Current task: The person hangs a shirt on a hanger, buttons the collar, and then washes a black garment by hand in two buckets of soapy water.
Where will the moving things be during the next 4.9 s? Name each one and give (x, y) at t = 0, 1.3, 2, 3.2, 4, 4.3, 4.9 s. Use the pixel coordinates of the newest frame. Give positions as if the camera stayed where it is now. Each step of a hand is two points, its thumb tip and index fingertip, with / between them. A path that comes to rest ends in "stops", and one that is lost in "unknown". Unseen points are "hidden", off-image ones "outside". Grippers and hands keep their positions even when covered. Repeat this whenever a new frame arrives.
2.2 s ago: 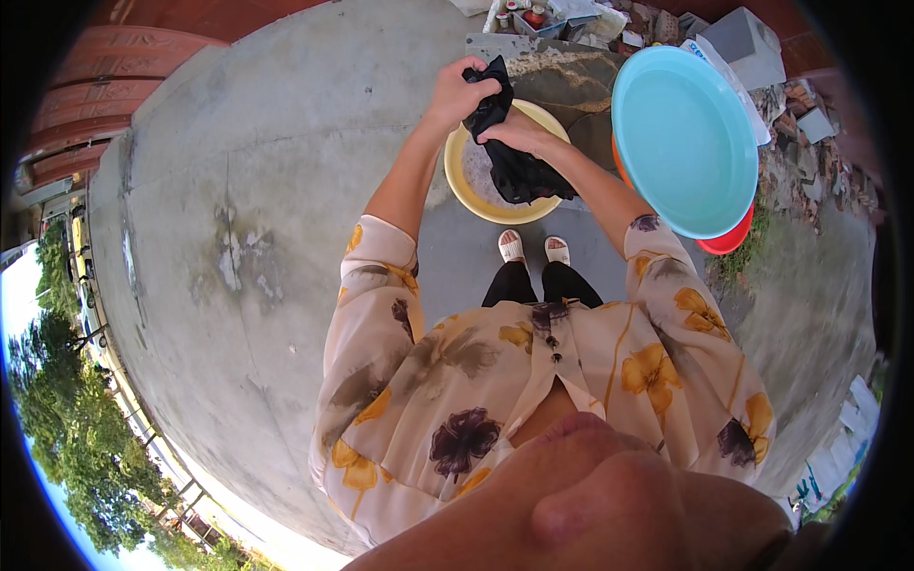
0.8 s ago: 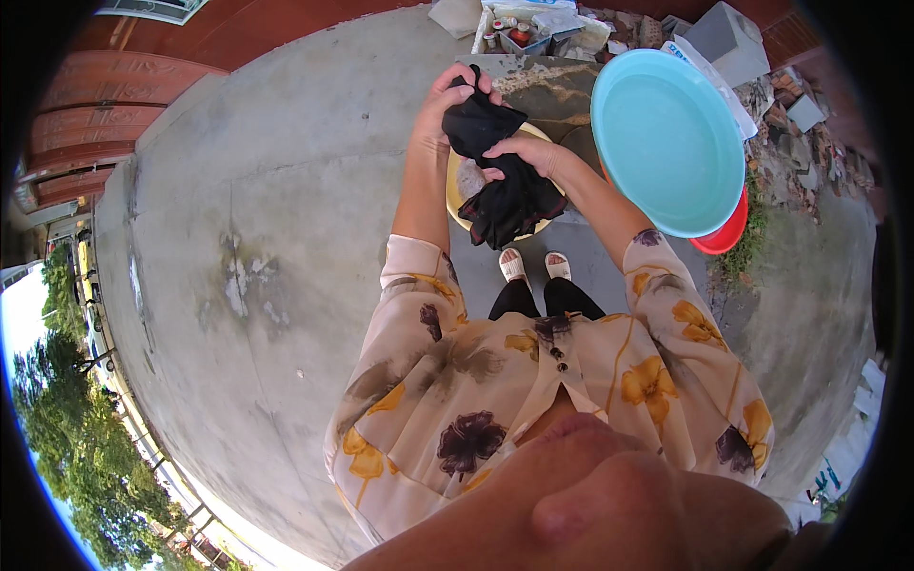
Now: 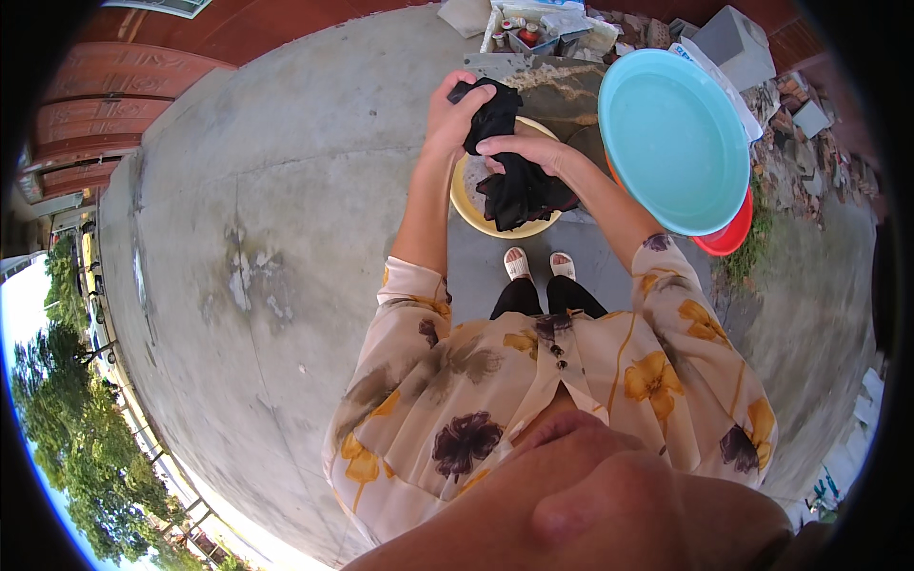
black garment with red stripes: (510, 157) (524, 137) (529, 149) (497, 221) (521, 219) (528, 213) (530, 225)
left hand: (489, 91)/(476, 84) (519, 103)/(498, 88) (477, 155)/(523, 122) (513, 187)/(518, 198) (479, 152)/(488, 167) (431, 181)/(486, 169) (488, 147)/(486, 144)
right hand: (481, 148)/(483, 149) (497, 135)/(506, 126) (551, 131)/(547, 133) (495, 244)/(479, 235) (494, 171)/(490, 185) (505, 163)/(496, 183) (484, 189)/(496, 186)

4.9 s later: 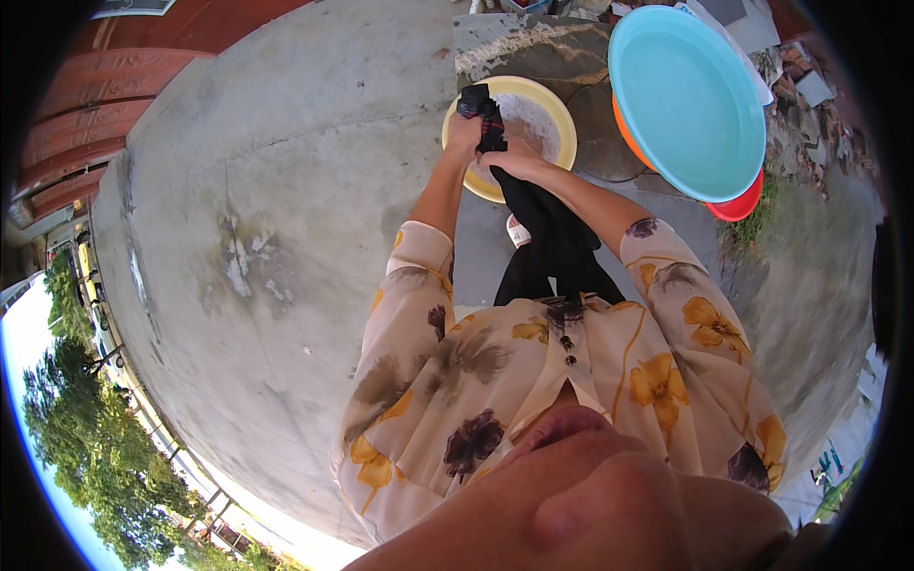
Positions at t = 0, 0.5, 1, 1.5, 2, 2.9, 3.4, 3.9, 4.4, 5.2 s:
black garment with red stripes: (526, 197) (526, 184) (524, 189) (502, 205) (500, 215) (509, 221) (492, 220) (551, 243) (744, 305) (710, 162)
left hand: (475, 117)/(473, 114) (474, 107)/(468, 99) (419, 114)/(480, 74) (467, 93)/(468, 96) (482, 117)/(472, 113) (439, 91)/(456, 93) (482, 106)/(479, 113) (533, 133)/(523, 138) (735, 320)/(737, 292) (718, 163)/(700, 154)
right hand: (473, 162)/(486, 157) (485, 141)/(486, 148) (512, 128)/(502, 154) (454, 153)/(461, 157) (456, 166)/(464, 161) (476, 141)/(461, 177) (454, 167)/(462, 175) (530, 199)/(535, 202) (775, 285)/(763, 274) (756, 173)/(758, 162)

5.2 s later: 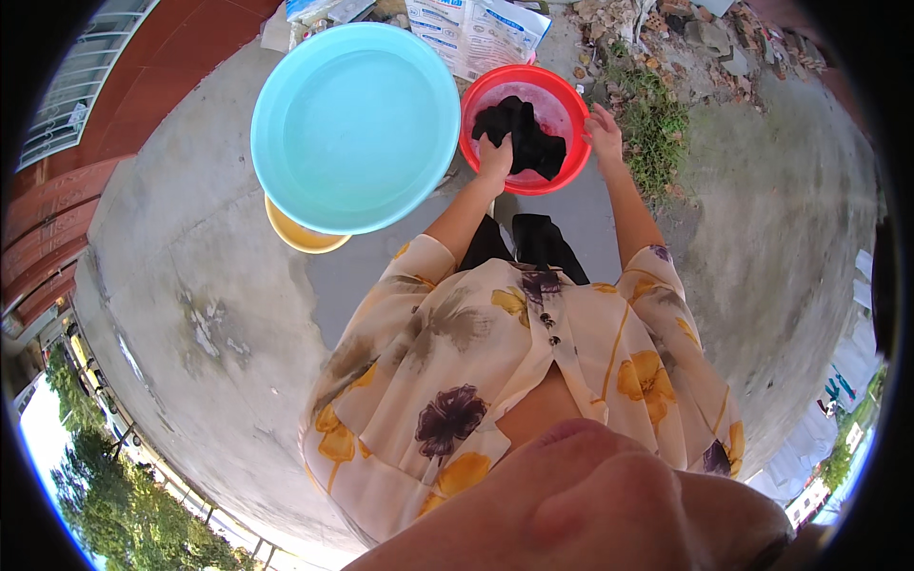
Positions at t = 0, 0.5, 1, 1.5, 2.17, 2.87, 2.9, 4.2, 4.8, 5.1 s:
left hand: (524, 136)/(510, 132) (525, 176)/(523, 165) (508, 153)/(498, 166) (484, 131)/(513, 130) (518, 162)/(488, 157) (492, 150)/(499, 159) (490, 148)/(501, 154) (531, 160)/(510, 138) (493, 143)/(495, 150) (488, 144)/(504, 140)
right hand: (592, 127)/(597, 112) (551, 152)/(543, 135) (519, 145)/(515, 128) (512, 135)/(513, 137) (540, 123)/(536, 100) (524, 117)/(525, 115) (522, 115)/(523, 113) (525, 147)/(519, 119) (526, 118)/(535, 109) (508, 136)/(507, 137)

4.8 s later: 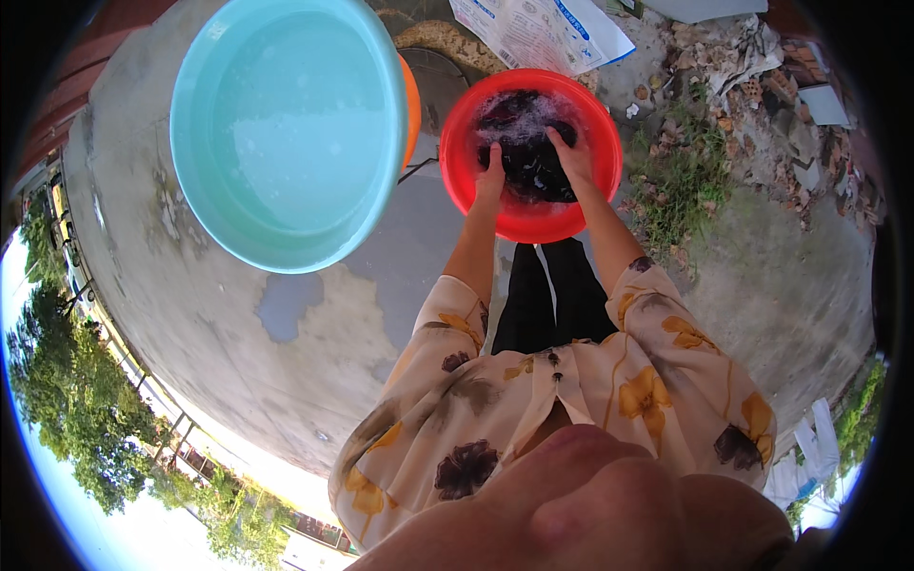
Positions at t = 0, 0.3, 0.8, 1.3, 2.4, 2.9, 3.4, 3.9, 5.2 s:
black garment with red stripes: (528, 150) (506, 149) (529, 140) (515, 148) (528, 163) (527, 167) (527, 141) (525, 155) (520, 146)
left hand: (491, 140)/(494, 144) (487, 136)/(511, 136) (504, 143)/(499, 136) (538, 200)/(519, 163) (521, 182)/(489, 162) (487, 117)/(510, 120) (503, 117)/(499, 112) (537, 191)/(516, 164) (487, 133)/(505, 135)
right hand: (545, 126)/(564, 116) (505, 149)/(507, 144) (557, 121)/(562, 122) (522, 136)/(541, 112) (524, 150)/(539, 116) (519, 114)/(522, 115) (551, 113)/(554, 131) (539, 169)/(549, 133) (487, 162)/(497, 159)

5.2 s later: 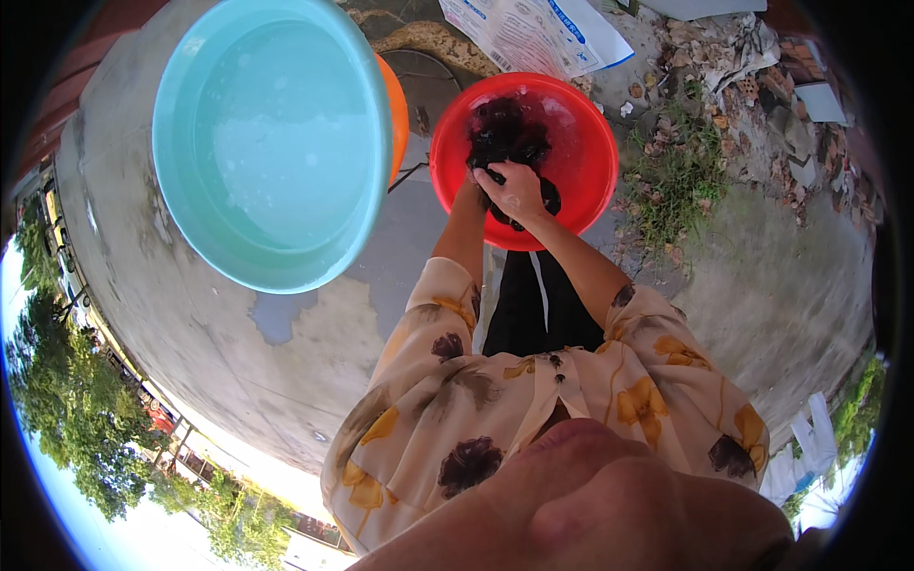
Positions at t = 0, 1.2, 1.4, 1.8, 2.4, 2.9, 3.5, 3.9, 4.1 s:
black garment with red stripes: (510, 151) (519, 152) (529, 146) (525, 154) (535, 162) (510, 145) (515, 158) (524, 157) (512, 160)
left hand: (477, 138)/(495, 139) (480, 133)/(507, 139) (475, 130)/(501, 127) (499, 151)/(491, 153) (499, 148)/(490, 146) (481, 134)/(489, 136) (510, 184)/(485, 169) (498, 122)/(508, 129) (486, 113)/(505, 121)
right hand: (476, 169)/(486, 166) (513, 136)/(515, 136) (497, 156)/(506, 160) (540, 142)/(547, 144) (522, 112)/(536, 103) (474, 166)/(483, 170) (532, 156)/(546, 120) (529, 130)/(529, 124) (519, 141)/(522, 130)

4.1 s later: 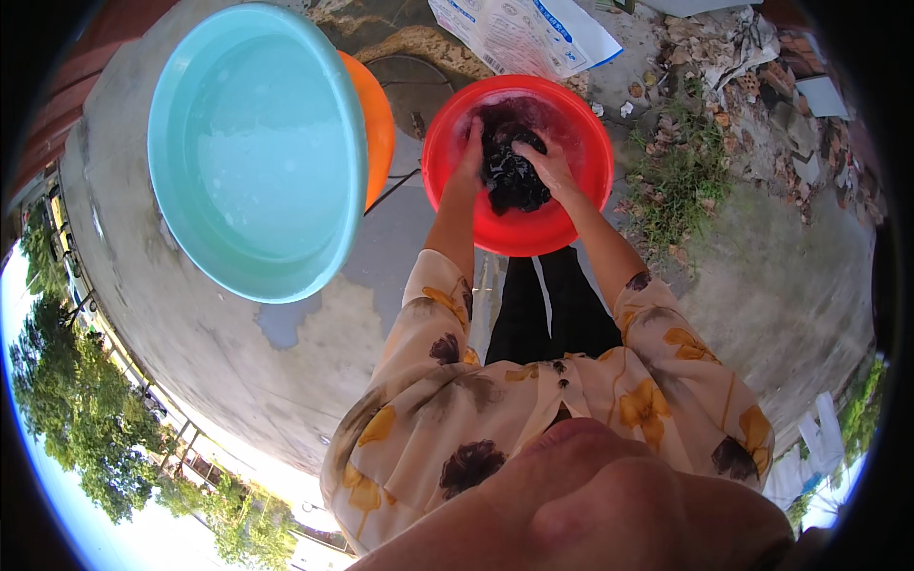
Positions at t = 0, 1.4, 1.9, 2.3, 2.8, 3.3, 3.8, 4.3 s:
left hand: (487, 115)/(508, 123) (497, 122)/(507, 122) (480, 137)/(501, 132) (494, 190)/(472, 163) (512, 181)/(489, 146) (478, 124)/(505, 128) (480, 141)/(479, 131) (515, 183)/(493, 148)
right hand: (520, 144)/(524, 133) (533, 124)/(538, 121) (489, 149)/(500, 138) (551, 161)/(567, 135) (517, 148)/(538, 116) (502, 143)/(506, 145) (529, 130)/(543, 136) (515, 150)/(533, 116)

